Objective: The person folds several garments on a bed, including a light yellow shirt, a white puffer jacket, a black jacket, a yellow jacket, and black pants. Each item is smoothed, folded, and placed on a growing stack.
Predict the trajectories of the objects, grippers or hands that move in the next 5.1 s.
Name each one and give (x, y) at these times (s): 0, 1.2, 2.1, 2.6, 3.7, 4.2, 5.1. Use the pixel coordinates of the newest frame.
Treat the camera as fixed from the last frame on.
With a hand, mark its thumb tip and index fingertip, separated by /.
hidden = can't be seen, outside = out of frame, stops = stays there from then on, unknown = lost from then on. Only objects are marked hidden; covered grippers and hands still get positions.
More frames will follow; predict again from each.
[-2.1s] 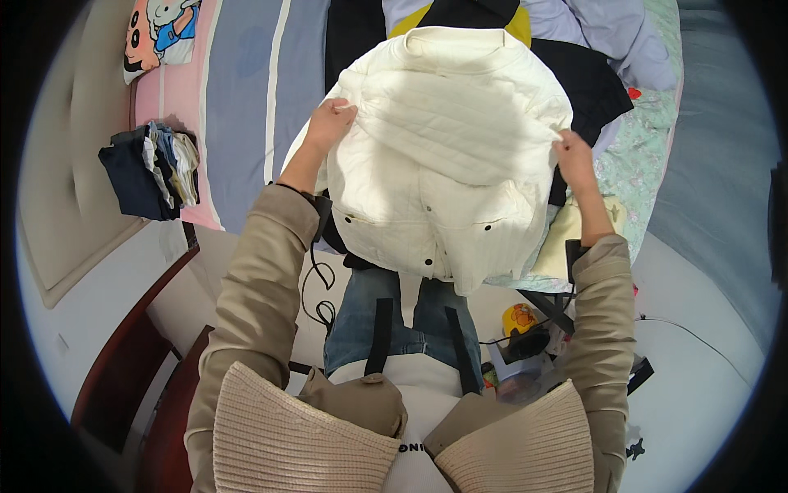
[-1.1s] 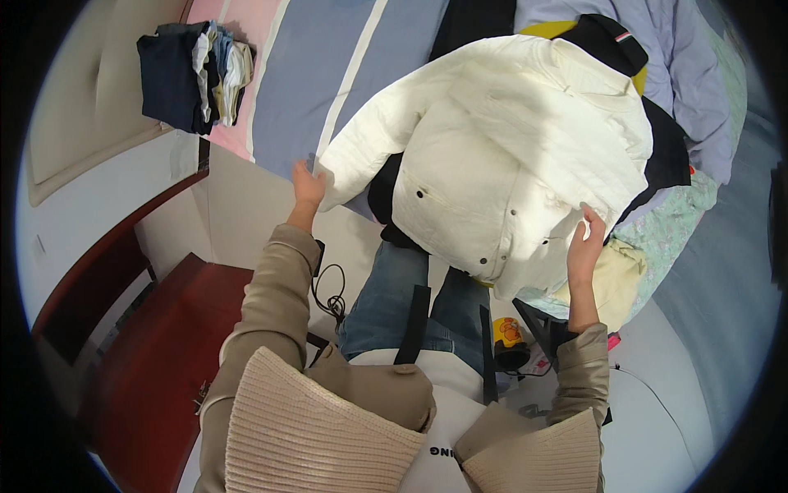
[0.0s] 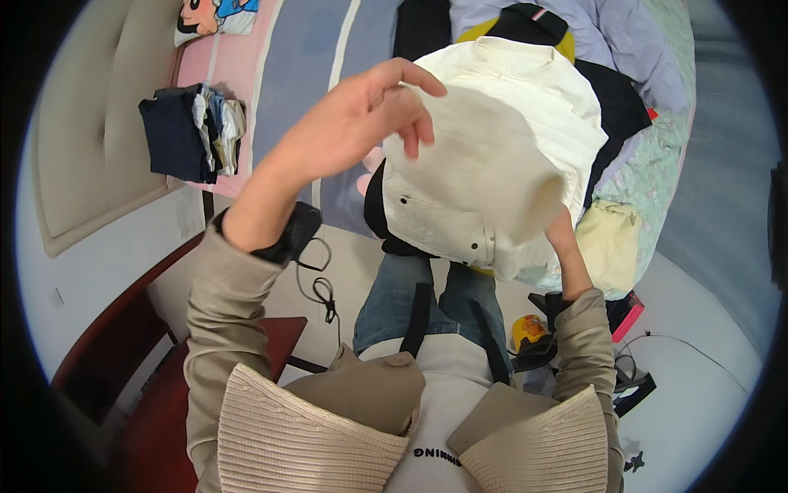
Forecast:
white puffer jacket: (492, 154) (504, 155) (509, 165) (496, 168) (503, 155) (507, 153) (501, 167)
left hand: (398, 102)/(420, 108) (451, 167)/(444, 140) (466, 170)/(459, 147) (400, 183)/(392, 189) (482, 201)/(477, 193) (503, 204)/(491, 195) (494, 238)/(482, 233)
right hand: (537, 203)/(535, 196) (577, 195)/(590, 190) (582, 176)/(591, 166) (524, 188)/(526, 185) (571, 145)/(584, 131) (578, 110)/(586, 91) (578, 206)/(588, 199)

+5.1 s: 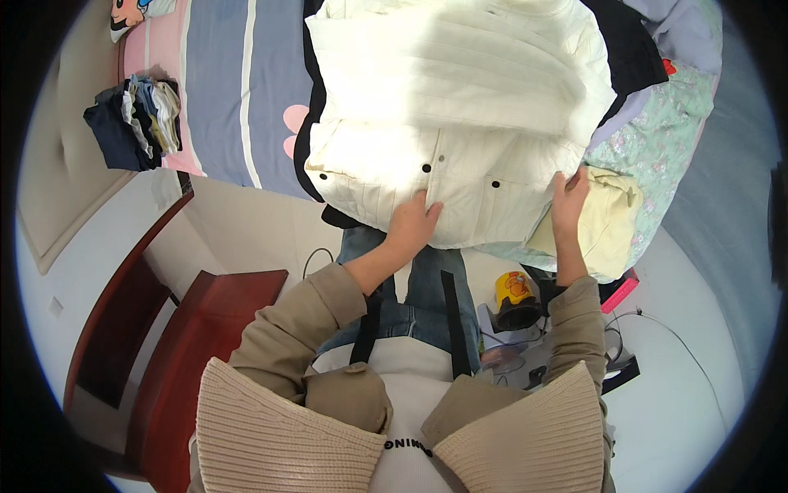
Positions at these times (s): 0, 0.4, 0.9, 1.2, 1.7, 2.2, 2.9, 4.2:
white puffer jacket: (453, 117) (469, 133) (466, 133) (447, 133) (354, 119) (314, 120) (316, 114) (372, 152)
left hand: (438, 208)/(426, 200) (433, 214)/(418, 188) (498, 241)/(494, 225) (479, 261)/(483, 245) (370, 92)/(409, 103) (317, 146)/(319, 146) (313, 91)/(328, 102) (339, 174)/(333, 170)
right hand: (559, 172)/(574, 163) (540, 206)/(538, 193) (576, 151)/(570, 144) (582, 134)/(580, 124) (419, 79)/(440, 56) (384, 91)/(386, 86) (423, 129)/(436, 117) (439, 152)/(480, 150)

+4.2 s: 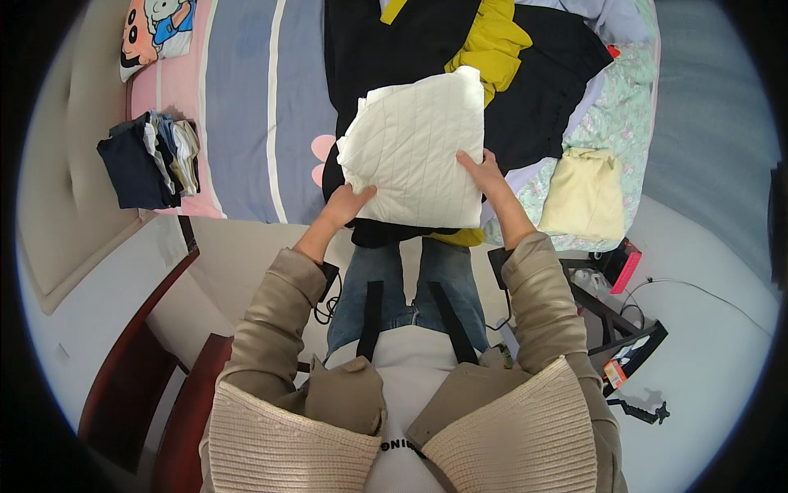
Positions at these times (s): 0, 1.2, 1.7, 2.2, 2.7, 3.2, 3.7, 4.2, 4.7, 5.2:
white puffer jacket: (416, 150) (677, 206) (596, 187) (603, 187) stops
black jacket: (388, 52) (388, 52) (388, 52) (396, 121) (404, 132) (355, 159) (452, 233) (533, 284) (532, 423) (448, 194)
left hand: (372, 189)/(361, 190) (447, 169)/(437, 168) (437, 176)/(422, 177) (426, 195)/(405, 181) (370, 144)/(373, 147) (300, 215)/(324, 229) (330, 268)/(328, 222) (422, 310)/(425, 289) (373, 466)/(399, 449) (318, 193)/(321, 203)
right hand: (456, 156)/(484, 154) (666, 248)/(661, 226) (565, 217)/(581, 203) (556, 226)/(566, 215) (482, 212)/(483, 195) (405, 210)/(392, 154) (598, 368)/(634, 330) (642, 457)/(663, 443) (649, 444)/(657, 427) (544, 210)/(552, 189)

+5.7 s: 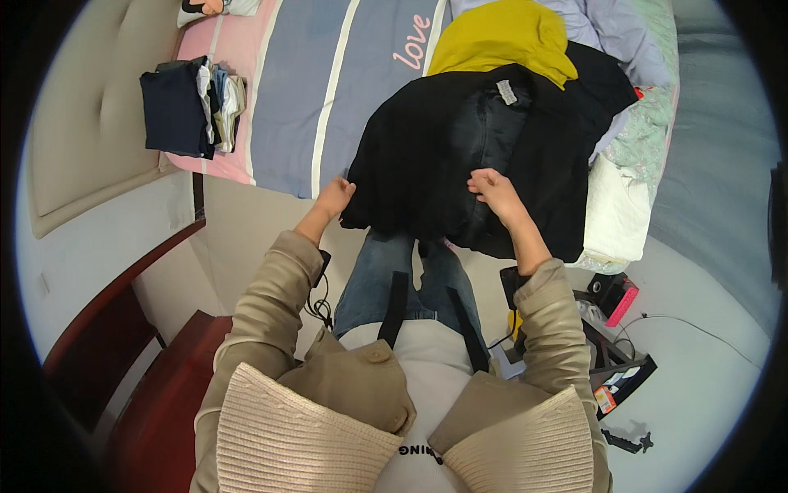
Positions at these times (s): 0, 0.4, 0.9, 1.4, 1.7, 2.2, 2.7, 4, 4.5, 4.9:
black jacket: (468, 160) (465, 161) (458, 151) (487, 140) (498, 146) (503, 157) (516, 162) (514, 169) (489, 168) (517, 172)
left hand: (354, 184)/(344, 187) (353, 184)/(341, 175) (322, 169)/(317, 162) (448, 81)/(431, 73) (475, 81)/(462, 76) (482, 79)/(463, 73) (541, 93)/(527, 93) (512, 87)/(493, 80) (486, 124)/(479, 127) (471, 142)/(467, 147)
right hand: (474, 178)/(471, 178) (424, 179)/(448, 169) (453, 165)/(455, 172) (476, 153)/(477, 161) (457, 175)/(459, 174) (489, 221)/(487, 226) (500, 195)/(510, 196) (484, 244)/(493, 239) (560, 248)/(561, 251) (664, 243)/(666, 231)

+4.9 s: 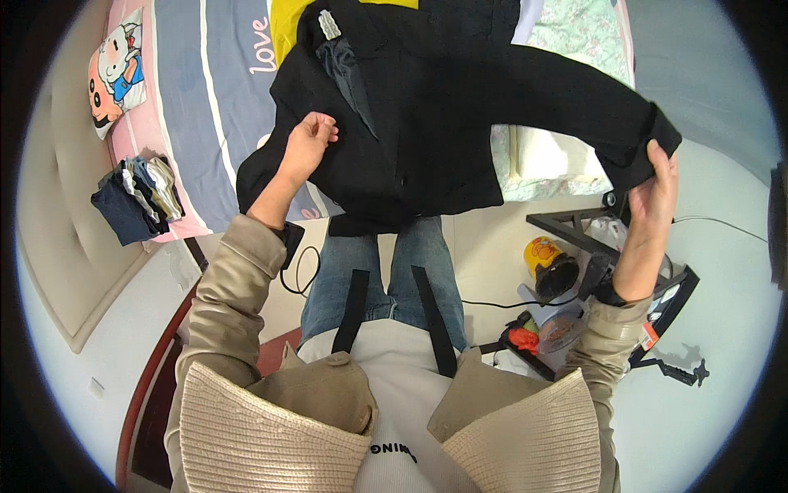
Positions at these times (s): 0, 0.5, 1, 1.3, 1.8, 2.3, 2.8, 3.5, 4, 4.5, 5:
black jacket: (406, 123) (312, 127) (367, 117) (366, 119) (359, 120) (387, 118) (326, 123) (311, 126) (368, 122) (374, 123) (395, 137)
left hand: (331, 120)/(334, 126) (309, 134)/(311, 139) (312, 106)/(302, 107) (302, 130)/(296, 132) (276, 173)/(272, 174) (257, 210)/(267, 207) (206, 240)/(203, 233) (333, 203)/(328, 174) (302, 161)/(291, 148) (289, 104)/(280, 98) (355, 208)/(340, 196)
right hand: (644, 147)/(644, 125) (348, 145)/(333, 102) (449, 133)/(452, 121) (467, 81)/(474, 63) (468, 55)/(476, 46) (412, 134)/(411, 124) (328, 151)/(327, 149) (413, 75)/(403, 62) (462, 105)/(468, 98) (463, 84)/(473, 77) (487, 198)/(498, 183)

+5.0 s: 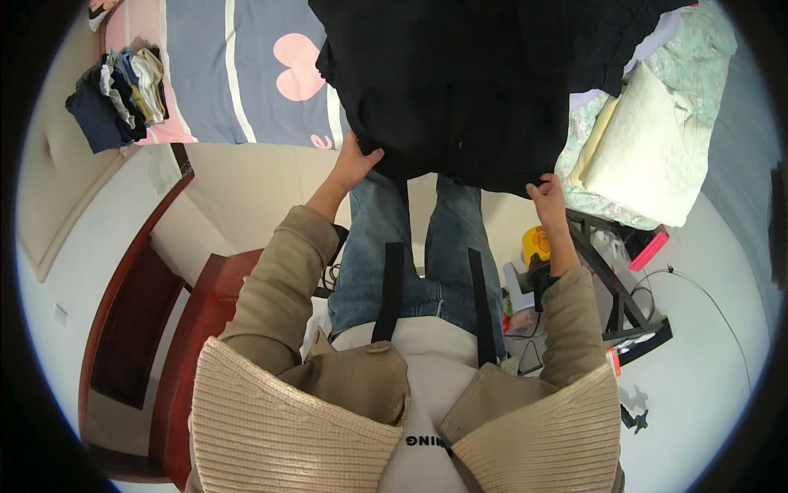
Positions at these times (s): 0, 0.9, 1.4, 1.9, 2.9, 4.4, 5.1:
black jacket: (453, 80) (447, 58) (423, 52) (386, 46) (261, 22) (379, 92) (476, 95)
left hand: (379, 149)/(363, 129) (504, 211)/(497, 199) (415, 210)/(416, 202) (353, 97)/(337, 86) (188, 52)/(232, 51) (332, 162)/(341, 175) (226, 85)/(264, 89)
right hand: (531, 186)/(547, 175) (536, 80)/(585, 80) (496, 52)/(539, 46) (341, 77)/(349, 33) outside (427, 131)/(423, 143) (571, 171)/(544, 129)

